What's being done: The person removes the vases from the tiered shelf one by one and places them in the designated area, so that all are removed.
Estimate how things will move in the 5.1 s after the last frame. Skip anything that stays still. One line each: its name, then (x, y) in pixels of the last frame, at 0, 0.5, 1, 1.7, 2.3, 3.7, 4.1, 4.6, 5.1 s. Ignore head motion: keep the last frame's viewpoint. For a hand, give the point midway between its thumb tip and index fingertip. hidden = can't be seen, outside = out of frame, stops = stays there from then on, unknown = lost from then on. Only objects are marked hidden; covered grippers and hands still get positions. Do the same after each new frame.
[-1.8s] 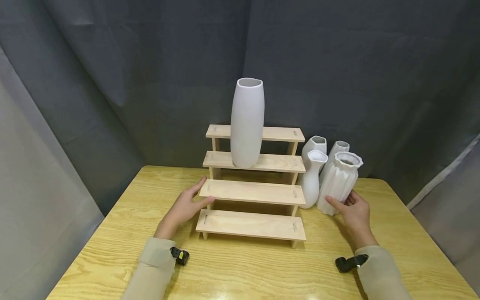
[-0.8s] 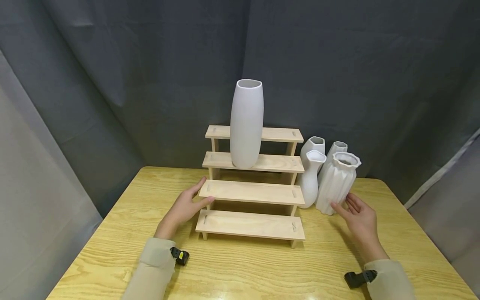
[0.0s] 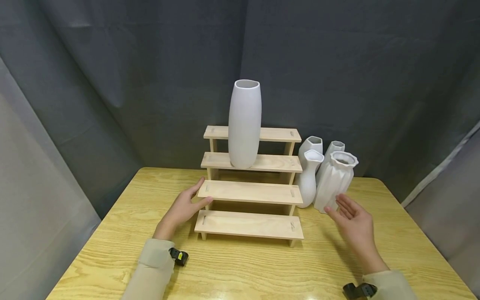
right hand: (338, 198) (327, 197) (317, 194) (299, 184) (289, 175) (271, 152) (265, 147) (258, 143) (250, 140)

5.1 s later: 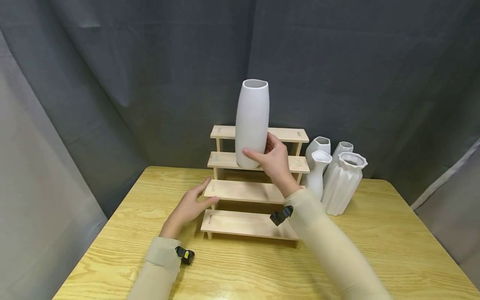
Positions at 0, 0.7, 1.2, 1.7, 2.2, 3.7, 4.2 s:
tall smooth white oval vase: (252, 124) (254, 126) (258, 131) (264, 135) (267, 145) (290, 172) (300, 179)
right hand: (257, 140) (257, 141) (261, 147) (266, 154) (271, 163) (291, 191) (301, 197)

